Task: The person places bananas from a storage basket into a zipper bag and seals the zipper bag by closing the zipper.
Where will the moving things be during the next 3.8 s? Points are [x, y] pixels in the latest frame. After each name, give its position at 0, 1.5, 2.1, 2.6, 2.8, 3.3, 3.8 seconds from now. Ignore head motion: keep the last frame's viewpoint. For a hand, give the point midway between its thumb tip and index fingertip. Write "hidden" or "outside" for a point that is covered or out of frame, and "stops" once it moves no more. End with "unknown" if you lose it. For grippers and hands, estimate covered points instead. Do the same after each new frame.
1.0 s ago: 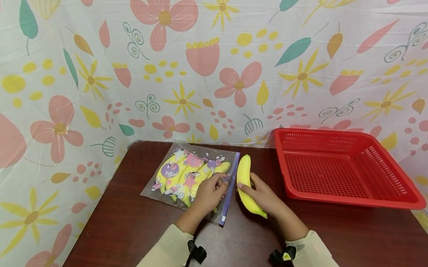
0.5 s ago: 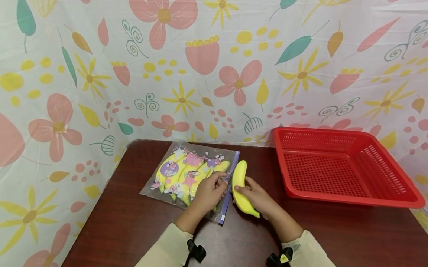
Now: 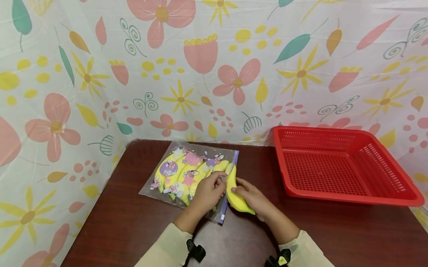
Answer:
yellow banana: [233, 194] [230, 189] [218, 179] hidden hidden hidden hidden
right hand: [240, 184] [238, 181] [236, 183] [230, 188] [230, 190] stops

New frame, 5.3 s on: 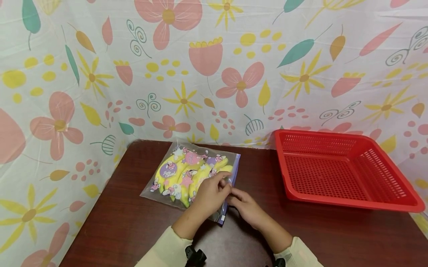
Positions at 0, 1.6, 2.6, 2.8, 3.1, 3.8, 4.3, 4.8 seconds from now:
left hand: [238, 180] [244, 199] [234, 215] [230, 216] [228, 215] [226, 214] [220, 211] [211, 207]
right hand: [230, 193] [233, 201] [229, 194] [230, 193] [230, 193] [231, 192] [234, 190] [243, 185]

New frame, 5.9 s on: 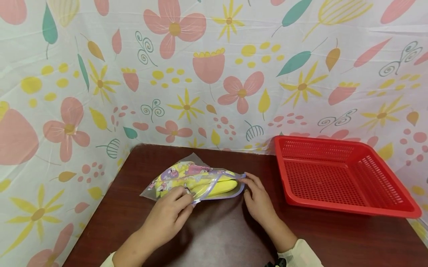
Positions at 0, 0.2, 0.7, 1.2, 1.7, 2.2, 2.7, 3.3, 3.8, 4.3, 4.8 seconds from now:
clear printed zipper bag with bananas: [196, 182] [197, 184] [206, 187] [213, 184] [220, 177] [230, 180] [233, 178] stops
left hand: [201, 206] [198, 206] [192, 193] [190, 179] [188, 165] [197, 159] [200, 160] [202, 158] [203, 151] stops
right hand: [249, 185] [251, 184] [257, 179] [267, 171] [277, 159] [286, 153] [290, 154] [290, 156] [290, 156] [271, 159] [242, 162]

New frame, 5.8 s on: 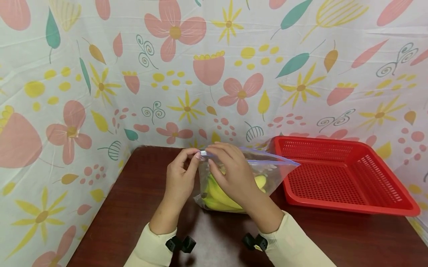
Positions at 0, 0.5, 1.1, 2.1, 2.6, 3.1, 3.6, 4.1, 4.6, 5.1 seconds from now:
left hand: [208, 153] [209, 156] [211, 158] [211, 158] [211, 157] [211, 157] [211, 157] [211, 157] [211, 158] [218, 160]

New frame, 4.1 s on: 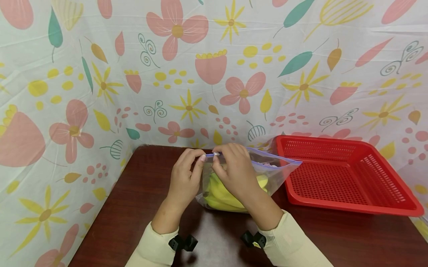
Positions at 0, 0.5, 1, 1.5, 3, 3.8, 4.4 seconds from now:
left hand: [212, 156] [213, 157] [220, 159] [221, 162] [219, 161] stops
right hand: [222, 155] [223, 154] [221, 157] [223, 159] [229, 159] stops

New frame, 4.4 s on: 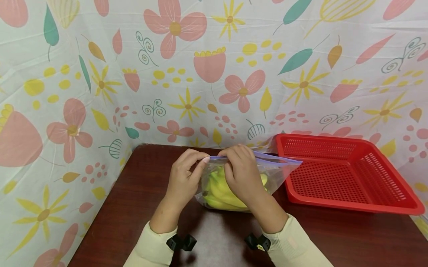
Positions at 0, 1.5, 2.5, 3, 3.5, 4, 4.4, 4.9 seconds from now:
right hand: [231, 157] [238, 157] [240, 157] [243, 156] [246, 156] [249, 157] [252, 157] [256, 158]

